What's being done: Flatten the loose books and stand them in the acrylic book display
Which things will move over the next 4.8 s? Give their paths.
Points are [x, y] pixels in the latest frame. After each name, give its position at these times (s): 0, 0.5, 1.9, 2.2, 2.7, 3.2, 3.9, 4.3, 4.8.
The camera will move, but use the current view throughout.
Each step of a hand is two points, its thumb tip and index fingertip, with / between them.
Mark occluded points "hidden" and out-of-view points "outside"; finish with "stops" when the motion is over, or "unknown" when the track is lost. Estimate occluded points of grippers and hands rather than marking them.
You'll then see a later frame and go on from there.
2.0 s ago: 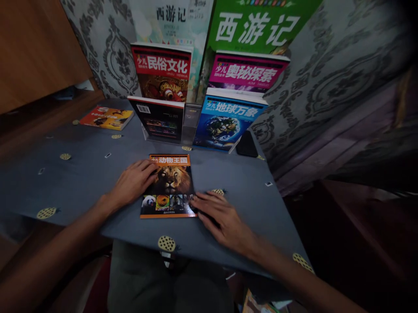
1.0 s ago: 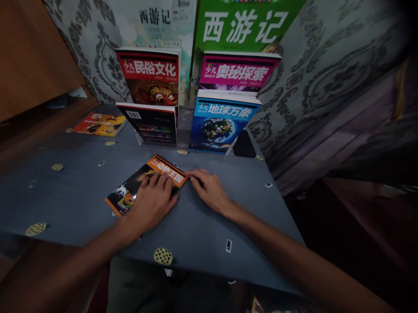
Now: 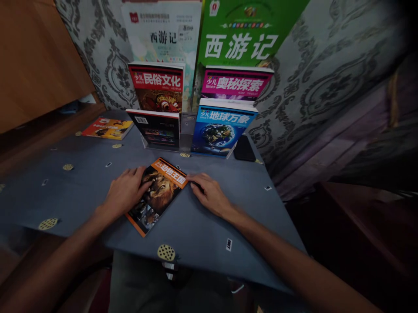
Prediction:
lion-cover animal book: [153, 195] [155, 200] [182, 169] [167, 195] [166, 198] stops
left hand: [149, 180]/[146, 171] [157, 179]/[148, 179] [147, 165]/[154, 160] [144, 188]/[152, 189] [140, 197]/[154, 196] [142, 197]/[156, 194] [142, 197]/[155, 194] [137, 203]/[159, 197] [140, 200]/[163, 202]
right hand: [192, 185]/[181, 180] [186, 189]/[182, 174] [202, 184]/[192, 177] [195, 194]/[182, 190] [172, 194]/[161, 187] [169, 178]/[165, 167] [186, 249]/[169, 227] [183, 257]/[168, 232] [187, 204]/[179, 189]

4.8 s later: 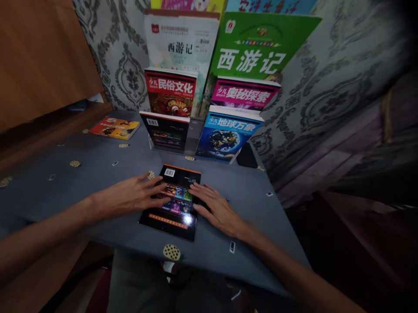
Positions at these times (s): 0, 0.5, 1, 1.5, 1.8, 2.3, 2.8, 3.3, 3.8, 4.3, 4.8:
lion-cover animal book: [173, 199] [177, 205] [172, 229] [184, 214] [159, 195] [163, 192] [163, 189] [162, 189] [162, 190] [161, 193] [164, 191]
left hand: [147, 199]/[169, 202] [142, 199]/[164, 197] [135, 255]/[159, 222] [156, 176]/[153, 187] [179, 160]/[165, 169] [180, 187]/[187, 186] [178, 200]/[197, 202] [179, 203]/[196, 202] [181, 204]/[199, 200] [150, 181]/[158, 177] [148, 181]/[150, 177]
right hand: [193, 206]/[185, 190] [192, 212]/[186, 195] [194, 264]/[185, 223] [204, 207]/[173, 215] [213, 170]/[194, 179] [205, 181]/[195, 180] [208, 184]/[196, 185] [207, 186]/[195, 185] [205, 189]/[193, 192] [195, 205]/[187, 204] [202, 187]/[194, 187]

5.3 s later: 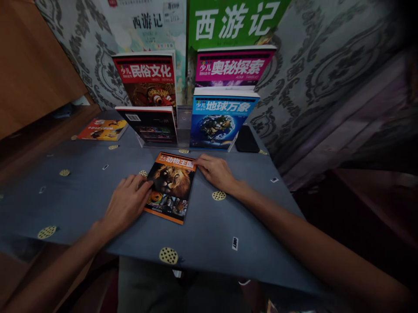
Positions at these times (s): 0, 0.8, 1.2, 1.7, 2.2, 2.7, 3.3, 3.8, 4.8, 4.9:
left hand: [152, 190]/[154, 184] [175, 221]/[178, 203] [172, 219]/[179, 214] [175, 220]/[179, 219] [177, 220]/[179, 211] [177, 223]/[179, 215] [170, 222]/[181, 220] [164, 196]/[173, 190] [160, 164]/[161, 160] [158, 163]/[160, 159]
right hand: [199, 166]/[191, 165] [192, 219]/[176, 217] [193, 213]/[175, 208] [193, 213]/[175, 208] [193, 213]/[175, 207] [194, 214]/[175, 209] [195, 175]/[187, 169] [191, 172]/[190, 165] [186, 177]/[186, 163] [186, 176]/[186, 162]

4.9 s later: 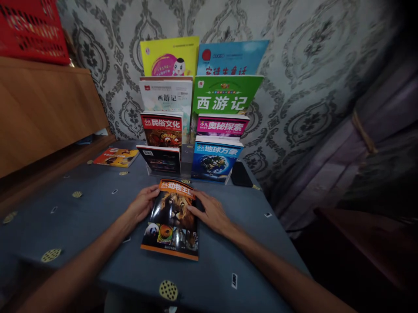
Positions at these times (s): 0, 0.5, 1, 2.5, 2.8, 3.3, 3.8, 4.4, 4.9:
lion-cover animal book: [172, 217] [164, 207] [156, 182] [163, 147] [164, 156] stops
left hand: [164, 191]/[165, 187] [154, 182]/[154, 181] [144, 163]/[143, 162] [143, 134]/[145, 132] [143, 140]/[144, 137] [147, 145]/[148, 144] stops
right hand: [188, 205]/[187, 192] [179, 197]/[180, 198] [168, 173]/[176, 181] [178, 149]/[176, 151] [178, 154]/[175, 155] [181, 157]/[182, 156] [184, 158]/[179, 157] stops

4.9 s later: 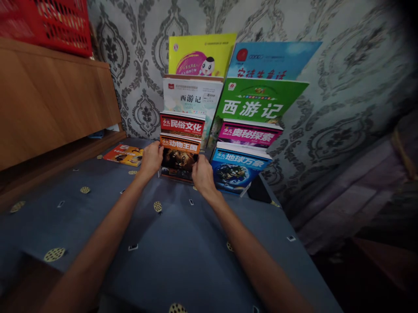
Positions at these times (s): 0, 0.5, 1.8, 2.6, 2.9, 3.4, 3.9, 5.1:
orange and yellow storybook with historical figures: [125, 155] [125, 155] [126, 155] [127, 154] [126, 158] [123, 185] [126, 186] [176, 210]
left hand: [161, 147]/[163, 148] [161, 147]/[163, 147] [137, 165]/[133, 163] [140, 164]/[141, 165] [134, 169]/[138, 170] [139, 199]/[139, 195] [123, 182]/[121, 177] [167, 200]/[166, 193]
right hand: [198, 164]/[193, 159] [193, 170]/[191, 157] [186, 180]/[180, 169] [186, 180]/[179, 170] [186, 181]/[179, 170] [186, 181]/[179, 171] [185, 181]/[179, 171] [179, 190]/[171, 182]

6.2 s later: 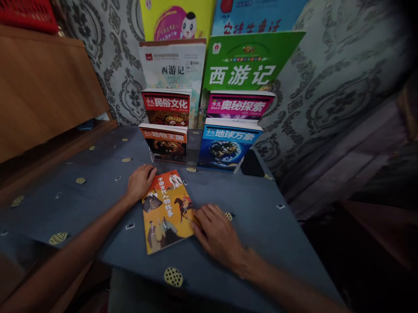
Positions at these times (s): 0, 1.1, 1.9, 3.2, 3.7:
orange and yellow storybook with historical figures: [167, 210] [174, 221] [173, 220] stops
left hand: [156, 169]/[155, 172] [170, 174]/[173, 173] [166, 189]/[169, 182] [172, 187]/[177, 182] [196, 191]/[202, 189]
right hand: [192, 220]/[191, 219] [179, 201]/[173, 188] [187, 195]/[184, 188] [209, 190]/[198, 183] [209, 200]/[200, 193]

